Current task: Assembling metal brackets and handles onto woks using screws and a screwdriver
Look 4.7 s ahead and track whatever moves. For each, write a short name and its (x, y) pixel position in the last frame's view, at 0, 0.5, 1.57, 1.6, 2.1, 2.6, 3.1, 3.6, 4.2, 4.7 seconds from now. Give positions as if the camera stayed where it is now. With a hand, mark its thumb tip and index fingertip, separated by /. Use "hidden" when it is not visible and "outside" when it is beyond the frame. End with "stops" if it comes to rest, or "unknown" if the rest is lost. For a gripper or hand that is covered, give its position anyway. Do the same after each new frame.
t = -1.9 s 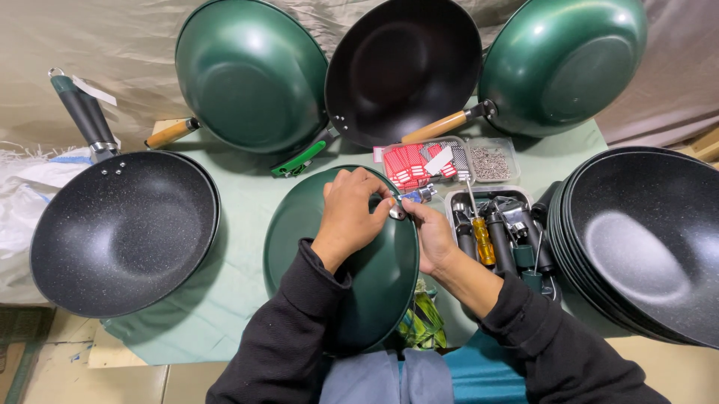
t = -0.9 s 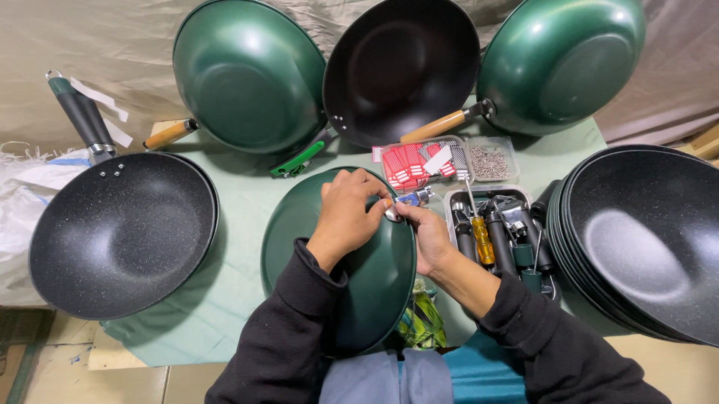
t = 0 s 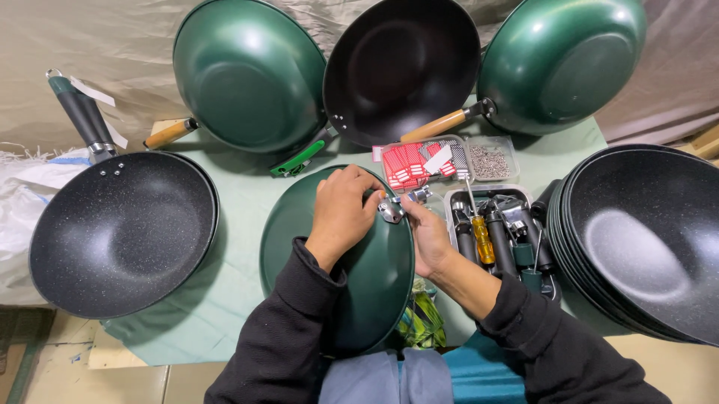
green wok with black interior and no handle grip: (338, 260) (337, 260) (336, 260) (336, 260) (337, 247) (309, 217) (312, 232) (308, 233) (305, 238) (300, 238)
chrome handle bracket: (403, 202) (404, 201) (403, 201) (403, 201) (381, 180) (245, 215) (221, 285) (226, 299) (220, 299) (214, 300)
left hand: (382, 194)/(380, 194) (386, 206)/(380, 204) (386, 202)/(381, 205) (386, 202)/(381, 204) (362, 181)/(357, 184) (244, 232)/(243, 231) (234, 290)/(237, 283) (226, 279)/(237, 280) (230, 271)/(204, 292) (285, 210)/(237, 195)
right hand: (403, 197)/(383, 201) (403, 198)/(384, 205) (391, 204)/(388, 210) (390, 203)/(387, 210) (368, 235)/(363, 202) (278, 269)/(265, 250) (261, 308)/(244, 277) (257, 315)/(250, 285) (292, 272)/(285, 253) (386, 194)/(382, 187)

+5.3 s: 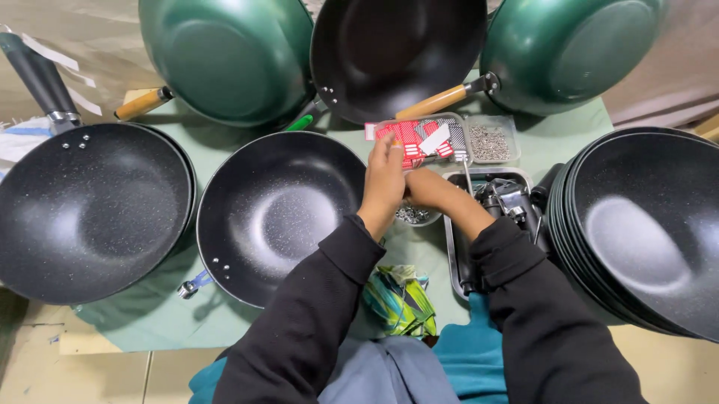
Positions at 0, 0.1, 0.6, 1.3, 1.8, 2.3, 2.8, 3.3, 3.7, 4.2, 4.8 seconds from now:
left hand: (399, 148)/(394, 133) (400, 144)/(400, 136) (405, 153)/(408, 151) (412, 159)/(413, 161) (416, 160)/(421, 169) (422, 174)/(420, 172) (313, 182)/(319, 174) (224, 227)/(231, 222) (210, 250)/(223, 251) (201, 258)/(212, 248) (227, 298)/(226, 281)
right hand: (401, 202)/(402, 194) (401, 200)/(403, 194) (398, 193)/(399, 189) (406, 199)/(413, 202) (408, 198)/(412, 196) (411, 194)/(414, 197) (315, 189)/(313, 183) (230, 233)/(228, 232) (207, 270)/(207, 268) (216, 241)/(215, 237) (231, 274)/(231, 269)

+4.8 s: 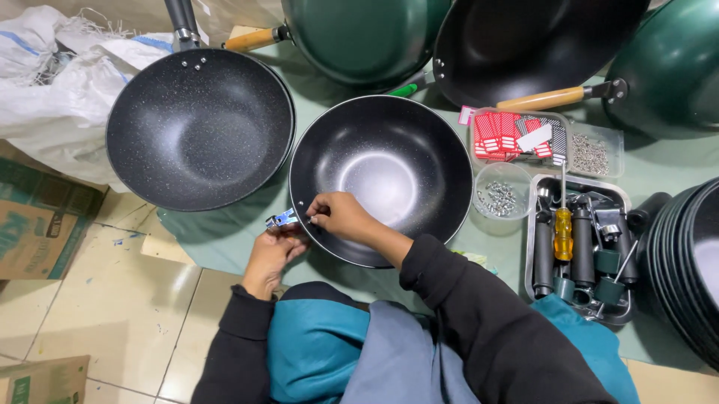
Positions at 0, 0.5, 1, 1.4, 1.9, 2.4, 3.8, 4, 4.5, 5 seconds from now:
left hand: (296, 242)/(297, 227) (304, 233)/(295, 222) (315, 229)/(303, 222) stops

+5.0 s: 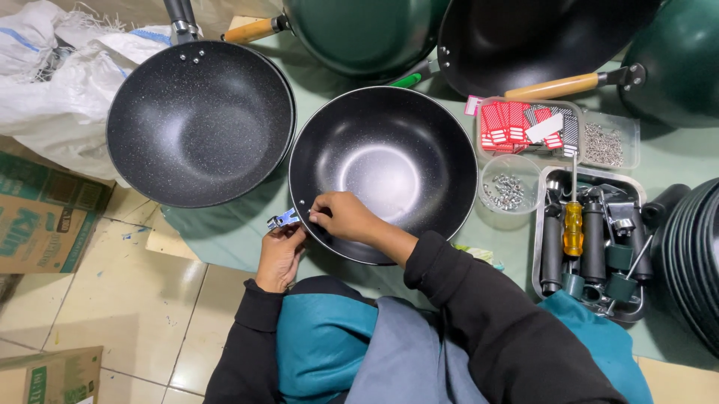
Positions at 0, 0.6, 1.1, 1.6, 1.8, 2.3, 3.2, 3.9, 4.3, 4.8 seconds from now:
green wok with black interior and no handle grip: (383, 175) (384, 174) (383, 177) (389, 176) (389, 175) (394, 132) (410, 167) (413, 165) stops
chrome handle bracket: (284, 220) (284, 217) (281, 209) (291, 199) (290, 161) (488, 51) (515, 100) (523, 99) (523, 100) (529, 107)
left hand: (314, 224)/(303, 216) (312, 224)/(302, 224) (308, 219)/(297, 216) (317, 209)/(306, 207) (326, 185)/(316, 183) (460, 93)/(452, 86) (490, 118)/(491, 115) (497, 119)/(493, 115) (498, 121)/(493, 115) (501, 126)/(499, 121)
right hand: (310, 217)/(314, 216) (320, 249)/(315, 219) (321, 231)/(317, 216) (342, 238)/(329, 219) (344, 208)/(333, 185) (460, 108)/(447, 95) (492, 136)/(483, 116) (493, 136)/(483, 117) (494, 138)/(484, 121) (498, 146)/(489, 128)

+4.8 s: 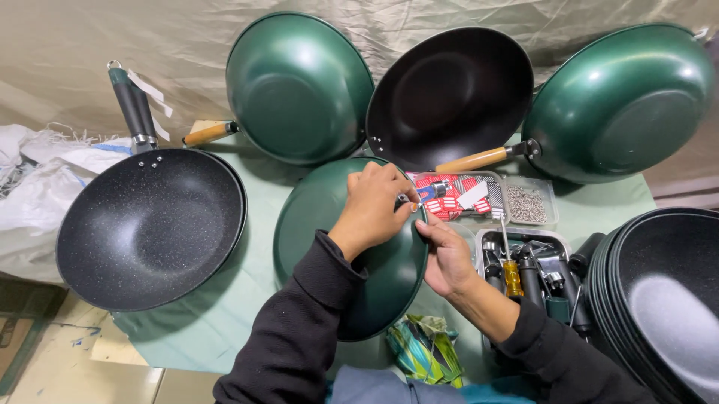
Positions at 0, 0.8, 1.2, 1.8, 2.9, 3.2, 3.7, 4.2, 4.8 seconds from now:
green wok with black interior and no handle grip: (352, 248) (364, 238) (364, 238) (365, 238) (365, 239) (364, 239) (365, 239) (372, 246) (348, 266)
chrome handle bracket: (427, 193) (443, 194) (443, 195) (443, 195) (444, 195) (443, 196) (442, 196) (416, 200) (275, 238)
left hand: (412, 209)/(408, 205) (428, 211)/(423, 205) (426, 211)/(423, 206) (430, 213)/(424, 205) (430, 213)/(425, 205) (430, 213)/(426, 203) (428, 211)/(422, 205) (389, 215)/(398, 212) (281, 263)/(283, 258)
right hand: (418, 223)/(409, 208) (430, 227)/(419, 211) (430, 225)/(420, 212) (431, 225)/(420, 212) (429, 226)/(420, 212) (430, 226)/(421, 213) (427, 227)/(417, 214) (414, 240)/(405, 231) (288, 285)/(285, 269)

